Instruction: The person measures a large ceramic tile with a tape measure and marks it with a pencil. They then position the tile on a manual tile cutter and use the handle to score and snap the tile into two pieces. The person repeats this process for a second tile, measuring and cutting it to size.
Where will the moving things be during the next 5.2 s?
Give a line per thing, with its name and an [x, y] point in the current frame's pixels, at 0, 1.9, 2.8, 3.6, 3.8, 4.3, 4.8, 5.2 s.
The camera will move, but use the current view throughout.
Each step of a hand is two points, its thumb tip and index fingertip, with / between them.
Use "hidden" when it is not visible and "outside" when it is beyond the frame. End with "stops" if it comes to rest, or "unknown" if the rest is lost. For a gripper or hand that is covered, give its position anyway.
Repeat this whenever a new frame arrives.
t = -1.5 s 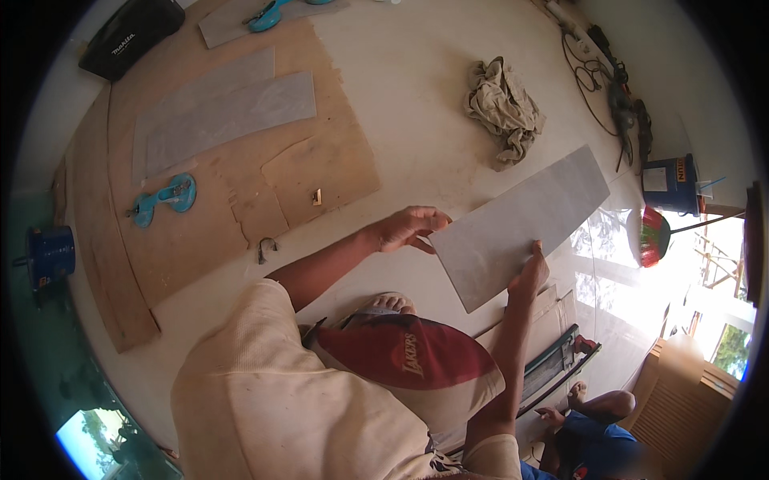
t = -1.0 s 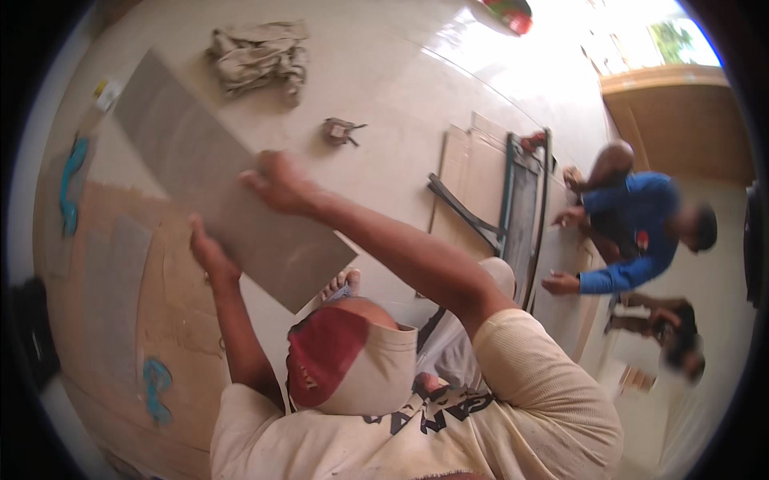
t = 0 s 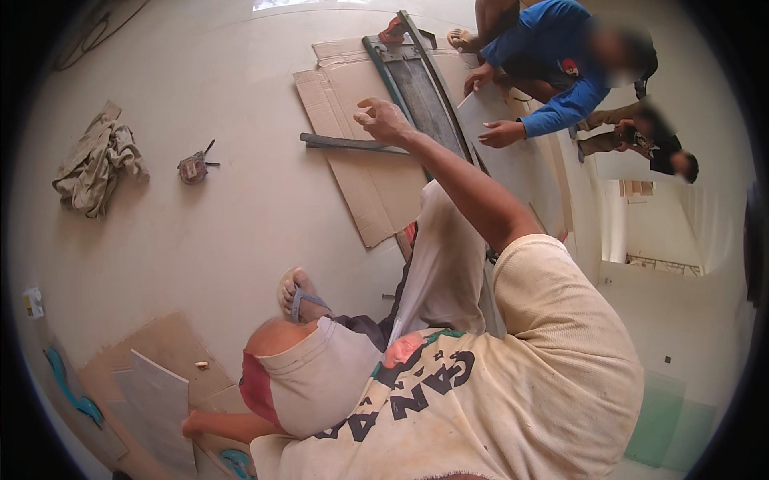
left hand: [180, 421]/[189, 421] [381, 302]/[385, 291] [439, 161]/[431, 166] unknown
right hand: [353, 115]/[360, 106] [495, 287]/[480, 279] [505, 262]/[494, 259] [586, 292]/[576, 295] [578, 315]/[566, 318] [600, 165]/[584, 166] [539, 183]/[529, 186] [565, 75]/[547, 90]

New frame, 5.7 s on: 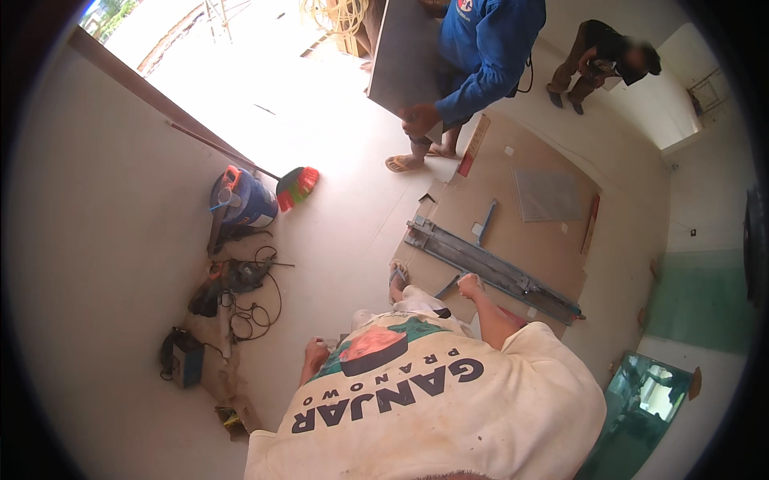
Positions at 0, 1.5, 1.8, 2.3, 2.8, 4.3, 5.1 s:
left hand: [325, 344]/[323, 340] [286, 220]/[286, 223] [316, 48]/[311, 44] [356, 106]/[353, 108] [417, 66]/[414, 66] [516, 181]/[512, 172] [535, 166]/[527, 166]
right hand: [463, 287]/[464, 285] [457, 242]/[460, 240] [445, 195]/[445, 196] [444, 206]/[445, 208] [435, 186]/[434, 189] [531, 226]/[531, 233] [543, 220]/[536, 224]

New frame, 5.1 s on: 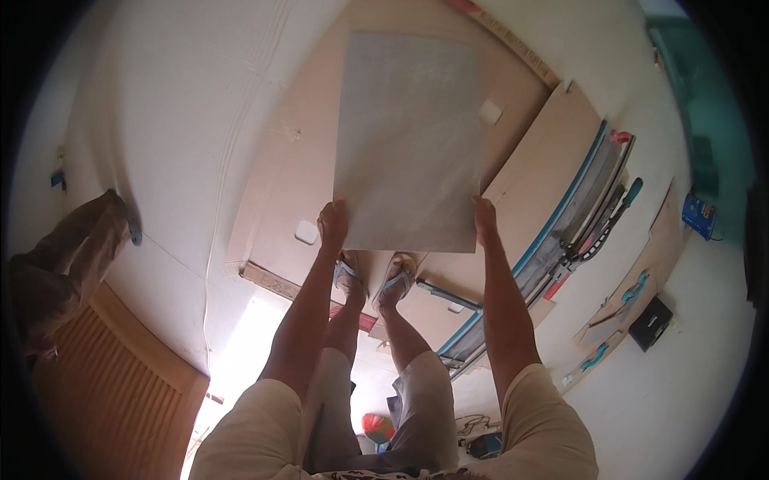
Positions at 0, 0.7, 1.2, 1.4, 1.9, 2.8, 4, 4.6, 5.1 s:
wide rectangular gray tile: [408, 144] outside outside outside outside outside outside [208, 474] [188, 467]
left hand: [341, 195]/[340, 206] [271, 437]/[280, 435] outside outside outside outside outside [224, 475]/[230, 474] [201, 467]/[207, 467]
right hand: [473, 195]/[470, 202] [477, 410]/[482, 403] [419, 446]/[437, 415] [379, 449]/[400, 418] [286, 476]/[285, 461] [234, 472]/[227, 462] [215, 465]/[212, 458] [216, 459]/[217, 455] [202, 455]/[205, 453]

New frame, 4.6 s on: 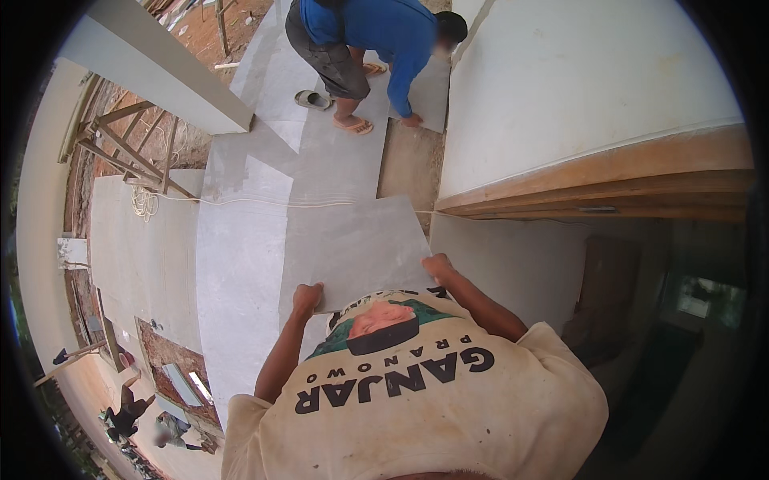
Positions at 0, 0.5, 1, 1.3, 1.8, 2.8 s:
wide rectangular gray tile: [361, 250] [350, 202] [341, 170] [334, 159] [329, 168] [331, 161]
left hand: [320, 283]/[310, 292] [291, 215]/[278, 227] [291, 152]/[276, 156] [294, 128]/[280, 129] [301, 123]/[289, 115] [289, 117]/[284, 106]
right hand: [421, 261]/[427, 262] [395, 226]/[399, 232] [370, 213]/[371, 225] [344, 209]/[340, 222] [312, 216]/[305, 224] [398, 194]/[405, 202]

